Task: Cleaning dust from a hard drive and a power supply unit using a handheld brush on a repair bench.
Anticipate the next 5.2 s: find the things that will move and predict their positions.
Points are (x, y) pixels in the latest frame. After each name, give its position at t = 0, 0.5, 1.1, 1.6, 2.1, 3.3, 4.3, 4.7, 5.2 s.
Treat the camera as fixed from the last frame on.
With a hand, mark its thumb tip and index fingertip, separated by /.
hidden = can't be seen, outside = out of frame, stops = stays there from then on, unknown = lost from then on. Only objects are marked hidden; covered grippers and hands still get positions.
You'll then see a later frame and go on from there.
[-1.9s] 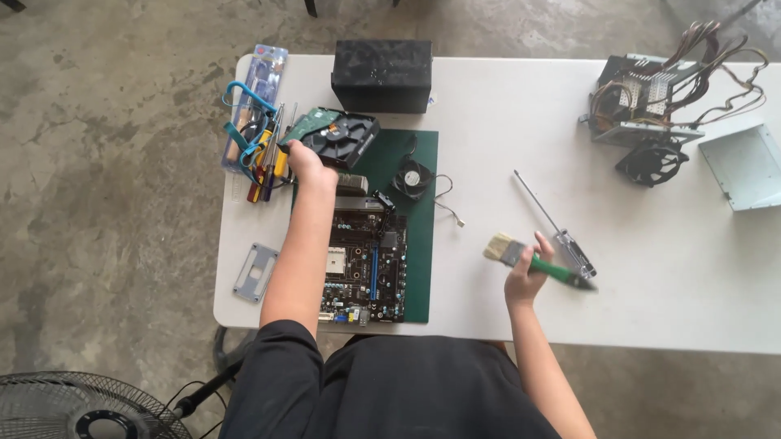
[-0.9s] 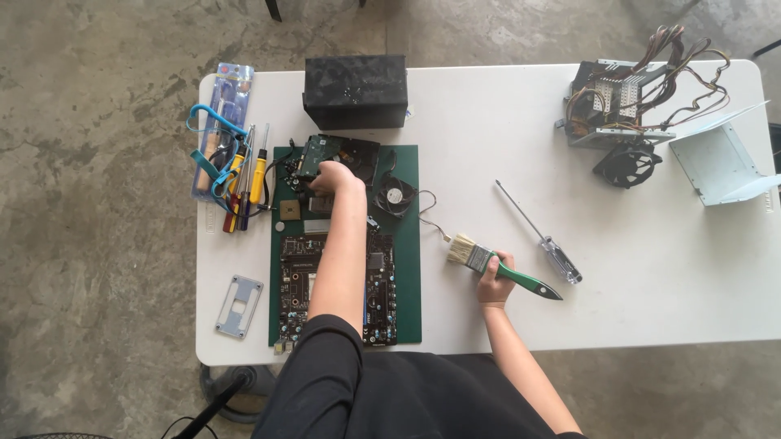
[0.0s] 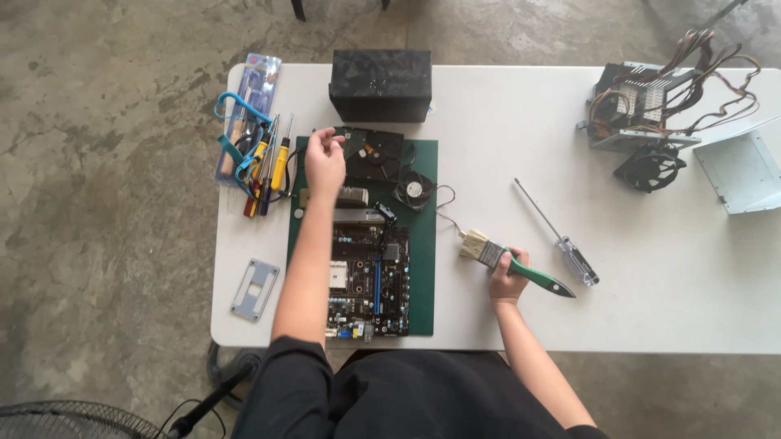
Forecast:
green-handled paintbrush: (514, 265) (510, 265) (509, 264) (508, 268) (550, 290) (500, 302) (492, 304) stops
left hand: (334, 145)/(334, 133) (366, 191)/(393, 135) (382, 182)/(407, 133) (321, 225)/(311, 203) (335, 339)/(329, 321) (298, 243)/(291, 223) (325, 229)/(319, 213) (281, 263)/(283, 260) (288, 258)/(289, 252)
right hand: (509, 250)/(507, 249) (506, 250)/(504, 250) (504, 249)/(503, 248) (504, 255)/(504, 255) (560, 276)/(537, 270) (509, 294)/(496, 287) (499, 295)/(485, 291) stops

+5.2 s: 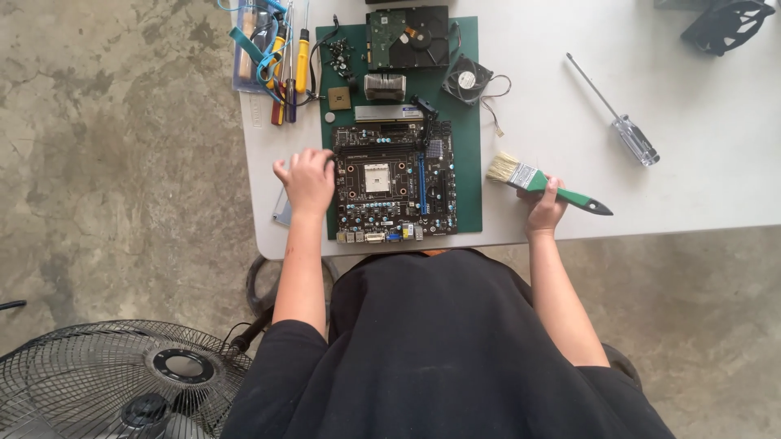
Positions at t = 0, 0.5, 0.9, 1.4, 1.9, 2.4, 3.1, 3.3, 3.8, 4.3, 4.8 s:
green-handled paintbrush: (547, 187) (547, 186) (546, 189) (502, 188) (499, 208) (491, 202) (486, 200) (479, 203) (473, 199) (483, 200) (493, 194)
silver coin cell battery: (330, 117) (330, 117) (330, 112) (427, 139) (420, 153) (412, 146) (400, 136) (398, 135) (395, 138) (395, 142) (401, 142)
left hand: (331, 161)/(330, 155) (330, 125)/(325, 113) (334, 116)/(324, 106) (430, 149)/(432, 129) (421, 161)/(428, 147) (419, 159)/(424, 145) (401, 145)/(406, 127) (397, 140)/(405, 124) (394, 143)/(403, 129) (398, 153)/(405, 136) (400, 150)/(407, 132)
right hand: (554, 174)/(539, 175) (551, 174)/(535, 175) (552, 176)/(537, 177) (490, 181)/(485, 154) (491, 205)/(476, 185) (482, 207)/(470, 185) (474, 206)/(467, 179) (465, 206)/(455, 183) (464, 204)/(453, 182) (473, 204)/(462, 181) (482, 197)/(471, 174)

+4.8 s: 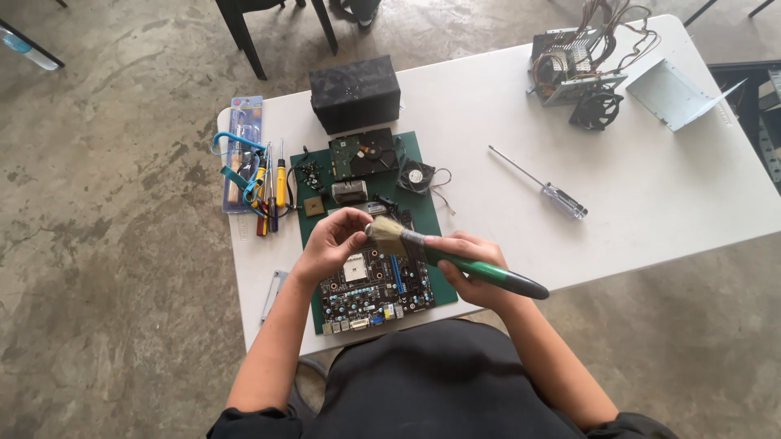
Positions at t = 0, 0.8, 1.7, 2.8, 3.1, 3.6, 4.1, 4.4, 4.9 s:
green-handled paintbrush: (448, 255) (423, 261) (435, 266) (474, 256) (458, 248) stops
silver coin cell battery: (369, 228) (349, 229) (365, 238) (403, 231) (390, 231) (388, 222) (377, 223) (378, 223) (379, 230)
left hand: (369, 234)/(373, 220) (353, 236)/(357, 222) (366, 244)/(370, 233) (395, 240)/(395, 230) (386, 242)/(384, 231) (385, 235)/(383, 216) (376, 233)/(372, 218) (377, 236)/(376, 221) (379, 242)/(377, 228)
right hand: (440, 259)/(426, 242) (413, 265)/(399, 245) (427, 270)/(414, 252) (467, 262)/(454, 246) (452, 251)/(439, 238) (451, 250)/(439, 236) (447, 256)/(433, 240) stops

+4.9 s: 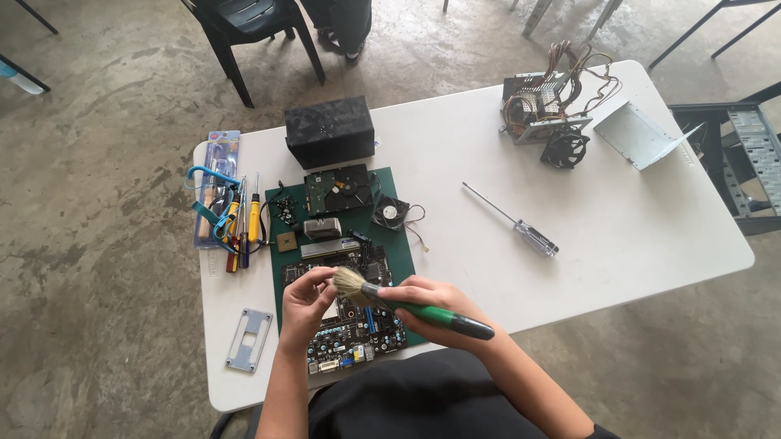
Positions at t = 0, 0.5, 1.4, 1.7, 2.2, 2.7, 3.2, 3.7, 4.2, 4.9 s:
green-handled paintbrush: (405, 305) (418, 306) (388, 305) (456, 300) (456, 314) (449, 314) (449, 309) (446, 306) (435, 281) (509, 302)
silver coin cell battery: (334, 279) (336, 284) (326, 283) (302, 275) (279, 256) stops
left hand: (338, 288)/(337, 273) (347, 287)/(343, 270) (330, 289)/(329, 274) (309, 283)/(303, 270) (283, 257)/(277, 251) (282, 265)/(276, 256) (261, 268)/(260, 259) (297, 279)/(298, 275) (363, 303)/(361, 290) (405, 236)/(380, 208)
right hand: (399, 309)/(383, 295) (407, 312)/(390, 295) (383, 310)/(368, 298) (443, 300)/(430, 282) (444, 313)/(435, 299) (439, 314)/(429, 300) (441, 312)/(436, 297) (436, 310)/(437, 299) (432, 287)/(430, 275) (508, 288)/(512, 293)

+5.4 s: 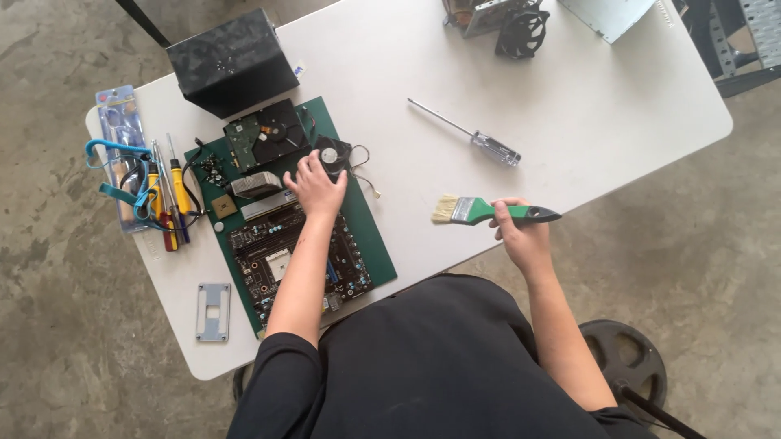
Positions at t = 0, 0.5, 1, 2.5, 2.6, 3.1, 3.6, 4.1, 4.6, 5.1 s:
green-handled paintbrush: (492, 211) (594, 200) (591, 136) (589, 146) (589, 147) (587, 148) (584, 144) (579, 143) stops
open power supply unit with wires and fan: (484, 12) (484, 12) outside (480, 117) (485, 122) (488, 139) stops
long clear-handled screwdriver: (469, 134) (469, 134) (469, 134) (469, 134) (469, 134) (469, 134) (432, 224) (473, 131) (383, 61) (372, 99)
left hand: (343, 175)/(316, 149) (361, 161)/(347, 134) (467, 54)/(471, 21) (444, 180)/(452, 166) (441, 188)/(449, 175) (451, 238)/(463, 230) (454, 242)/(464, 229) (523, 143)/(533, 98) (437, 50)/(436, 27) (406, 88)/(403, 68)
right hand: (497, 202)/(491, 204) (610, 202)/(602, 194) (614, 163)/(609, 146) (616, 162)/(607, 149) (615, 162)/(607, 149) (615, 162)/(606, 149) (611, 160)/(602, 148) (608, 159)/(599, 147) stops

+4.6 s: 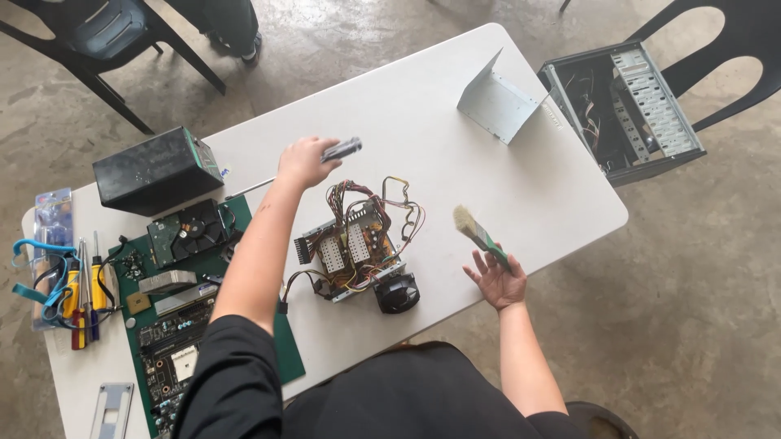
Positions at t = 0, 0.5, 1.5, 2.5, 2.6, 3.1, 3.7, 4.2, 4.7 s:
green-handled paintbrush: (483, 241) (481, 240) (479, 241) (476, 243) (471, 242) (464, 252) (467, 254) (467, 255) (419, 218)
open power supply unit with wires and fan: (351, 250) (351, 250) (347, 255) (357, 249) (362, 240) (370, 218) (364, 238) (360, 243) (355, 245)
long clear-handled screwdriver: (297, 169) (299, 194) stops
left hand: (339, 163)/(339, 143) (328, 188)/(326, 170) (337, 261)/(327, 230) (343, 271)/(333, 245) (345, 262)/(335, 237) (345, 252)/(326, 236) (332, 256)/(304, 269) (328, 259)/(329, 263) (336, 263)/(330, 260)
right hand: (511, 253)/(499, 241) (509, 255)/(498, 242) (508, 256)/(495, 242) (504, 256)/(492, 244) (500, 252)/(485, 241) (490, 249)/(474, 247) (498, 252)/(481, 247) (497, 254)/(481, 249) (428, 208)/(418, 211)

